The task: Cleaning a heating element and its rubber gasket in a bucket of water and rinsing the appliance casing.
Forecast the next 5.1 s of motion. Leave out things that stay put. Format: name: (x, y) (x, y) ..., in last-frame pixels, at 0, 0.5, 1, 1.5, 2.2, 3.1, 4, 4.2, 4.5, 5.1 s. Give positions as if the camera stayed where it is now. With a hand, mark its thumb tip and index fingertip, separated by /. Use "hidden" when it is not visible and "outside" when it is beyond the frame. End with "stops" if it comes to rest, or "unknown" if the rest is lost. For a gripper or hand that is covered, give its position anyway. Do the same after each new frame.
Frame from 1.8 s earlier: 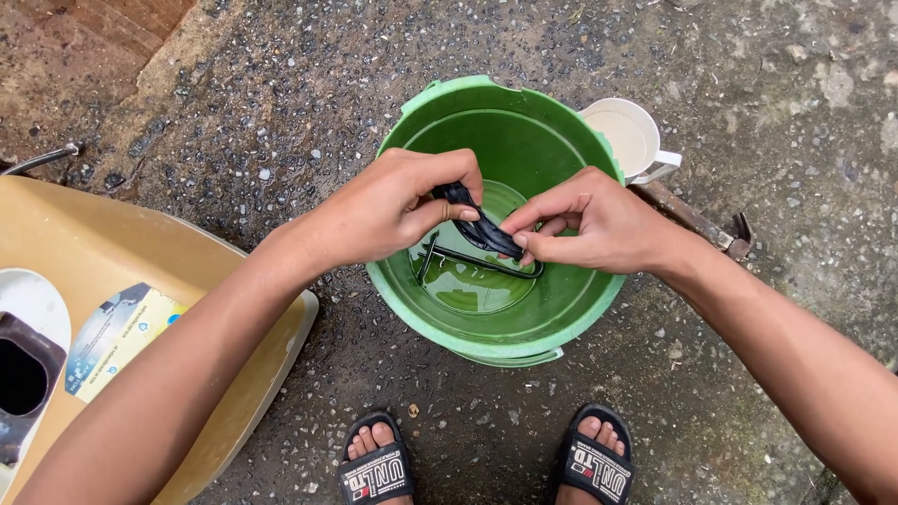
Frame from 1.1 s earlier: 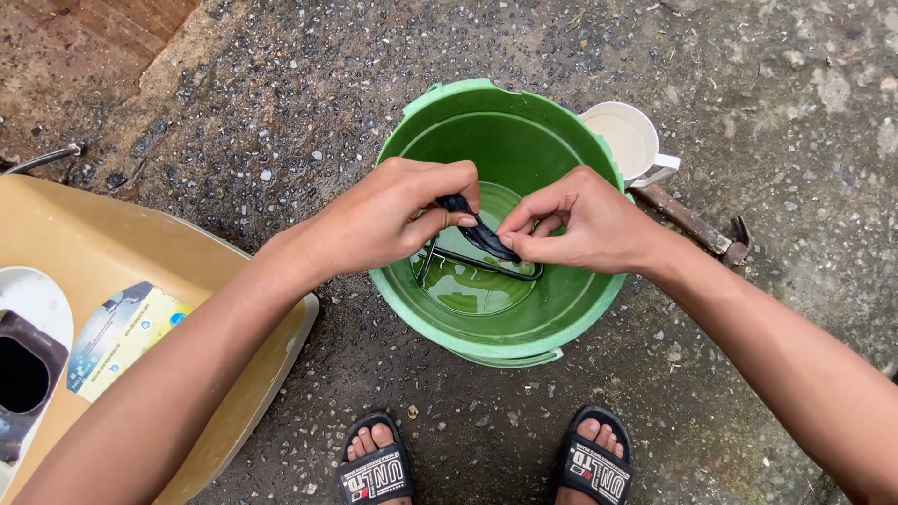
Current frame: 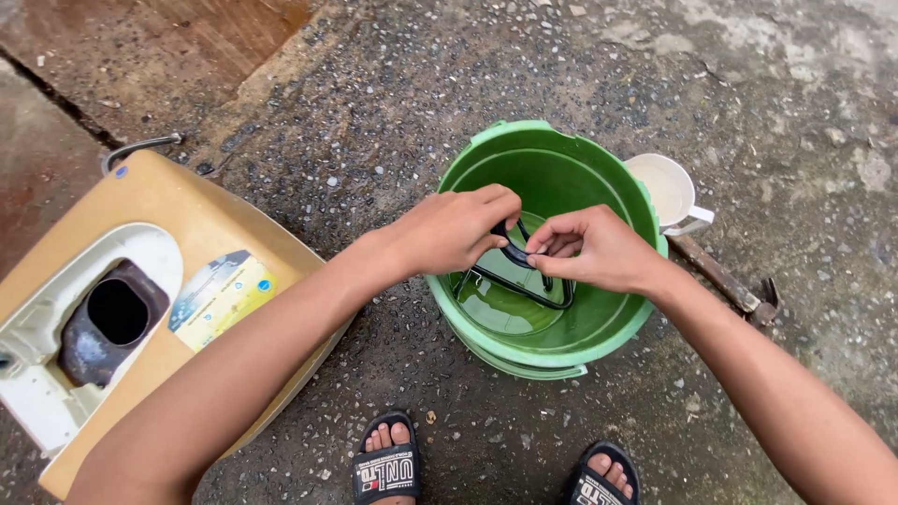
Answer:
black rubber gasket ring: (512, 245) (527, 266) (533, 265) (539, 263) (540, 259) (537, 221) (530, 222) (529, 227) (530, 224) (523, 231)
left hand: (506, 242)/(507, 230) (518, 271)/(499, 252) unknown

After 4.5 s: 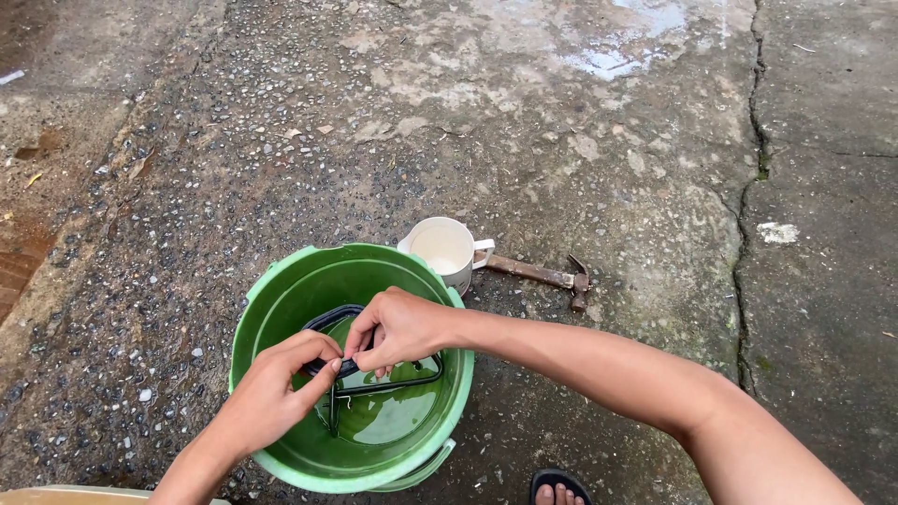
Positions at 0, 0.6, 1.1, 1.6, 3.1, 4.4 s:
black rubber gasket ring: (338, 338) (341, 345) (329, 349) (336, 349) (315, 361) (338, 354)
left hand: (340, 364)/(340, 375) (331, 372)/(330, 378) (339, 379)/(324, 397) (342, 375)/(344, 384) (314, 345)/(315, 340) (332, 342)/(338, 356)
right hand: (366, 362)/(351, 368) (370, 362)/(352, 367) (353, 367)/(351, 368) (359, 376)/(347, 372) (351, 333)/(339, 332) (341, 351)/(362, 360)

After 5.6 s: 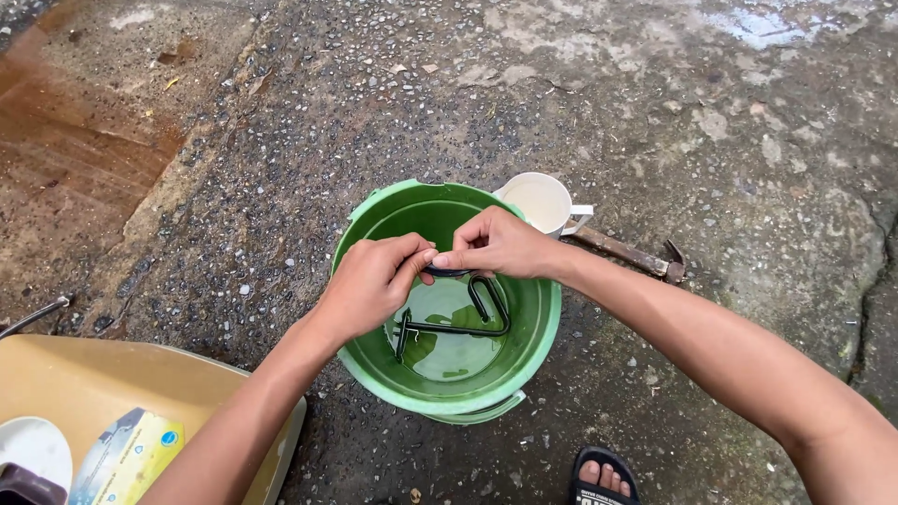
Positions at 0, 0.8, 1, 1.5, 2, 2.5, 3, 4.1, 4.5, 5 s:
black rubber gasket ring: (443, 268) (433, 275) (447, 292) (448, 307) (447, 268) (414, 256) (417, 260) (447, 276) stops
left hand: (431, 252)/(431, 272) (442, 302)/(435, 293) (449, 304)/(439, 296) (444, 317)/(438, 316) (456, 296)/(438, 291) (431, 295)/(428, 283) (436, 292)/(435, 280) (425, 262)/(423, 255) (419, 253)/(432, 257) (418, 253)/(432, 262)
right hand: (443, 264)/(459, 276) (478, 257)/(454, 250) (489, 249)/(473, 241) (483, 251)/(476, 253) (480, 253)/(475, 252) (453, 258)/(439, 250) (460, 267)/(441, 256) (456, 246)/(437, 234) (448, 253)/(438, 246) (446, 260)/(433, 253)

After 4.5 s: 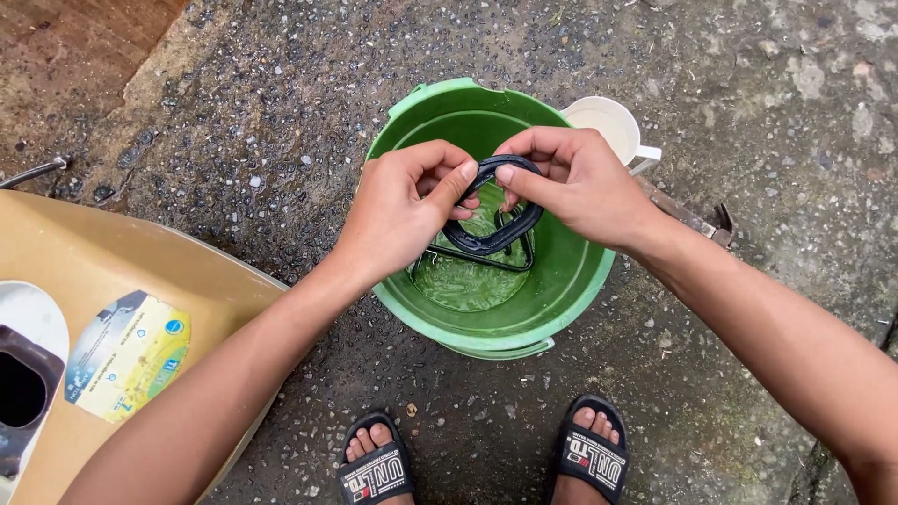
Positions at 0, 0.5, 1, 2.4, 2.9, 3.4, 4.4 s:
left hand: (472, 167)/(486, 175) (472, 166)/(486, 180) (481, 162)/(494, 175) (477, 162)/(485, 169) (486, 187)/(495, 182) (484, 191)/(496, 188) (488, 183)/(505, 174)

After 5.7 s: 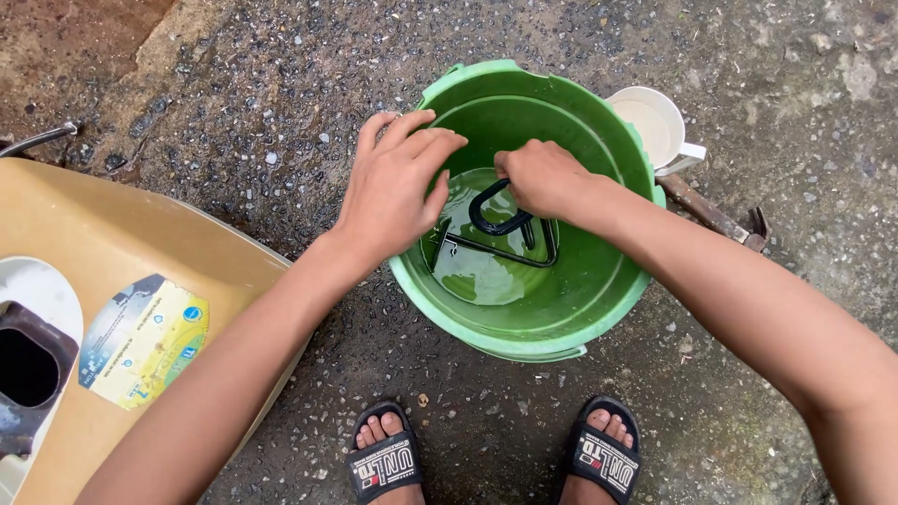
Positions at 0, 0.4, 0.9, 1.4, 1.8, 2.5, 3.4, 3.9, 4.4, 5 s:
black rubber gasket ring: (502, 208) hidden hidden hidden (504, 196) (531, 156) (540, 194) (550, 204) (538, 183) (545, 166)
left hand: (440, 170)/(460, 146) (442, 179)/(459, 168) (444, 180)/(458, 181) (445, 183)/(454, 186) (482, 179)/(477, 164) (480, 139)/(492, 121) (499, 159)/(516, 183) (519, 151)/(536, 174) (512, 141)/(518, 178) (530, 151)/(531, 195)
right hand: (520, 182)/(516, 179) (485, 197)/(491, 201) (480, 180)/(496, 193) (479, 221)/(485, 217) (543, 175)/(533, 169) (577, 155)/(572, 142) (559, 182)/(540, 142) (559, 176)/(554, 178) (551, 191)/(545, 175) (542, 180)/(542, 166)

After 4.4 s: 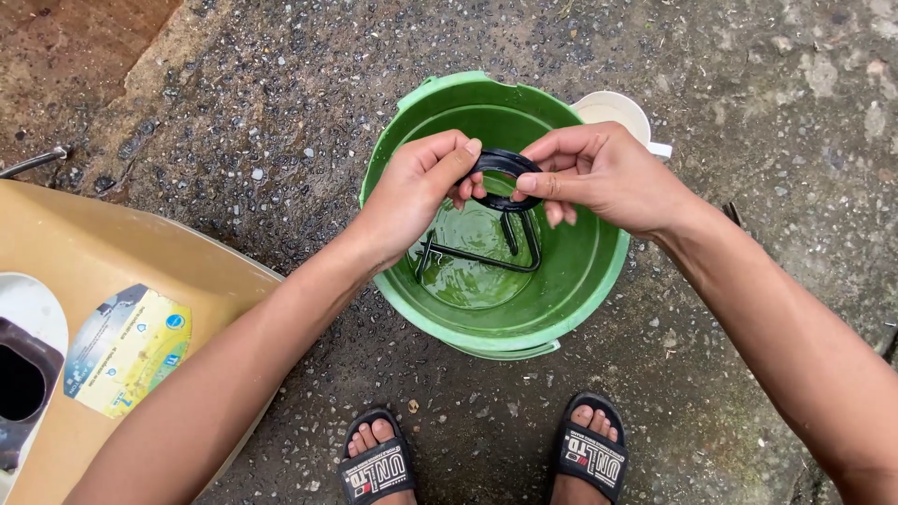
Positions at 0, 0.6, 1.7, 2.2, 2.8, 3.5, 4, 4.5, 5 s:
black rubber gasket ring: (502, 180) (506, 162) (513, 158) (506, 156) (505, 174) (508, 188) (484, 150) (488, 190) (472, 187)
left hand: (475, 140)/(482, 176) (488, 148)/(492, 189) (491, 150)/(504, 186) (486, 140)/(503, 176) (475, 146)/(487, 178) (483, 141)/(492, 177) (422, 110)/(452, 137) (476, 169)/(484, 146) (469, 143)/(477, 169)
right hand: (515, 187)/(510, 172) (506, 176)/(506, 163) (508, 176)/(506, 164) (527, 160)/(513, 151) (522, 165)/(518, 151) (512, 144)/(504, 161) (507, 159)/(509, 139) (504, 153)/(499, 162) (506, 161)/(485, 173)

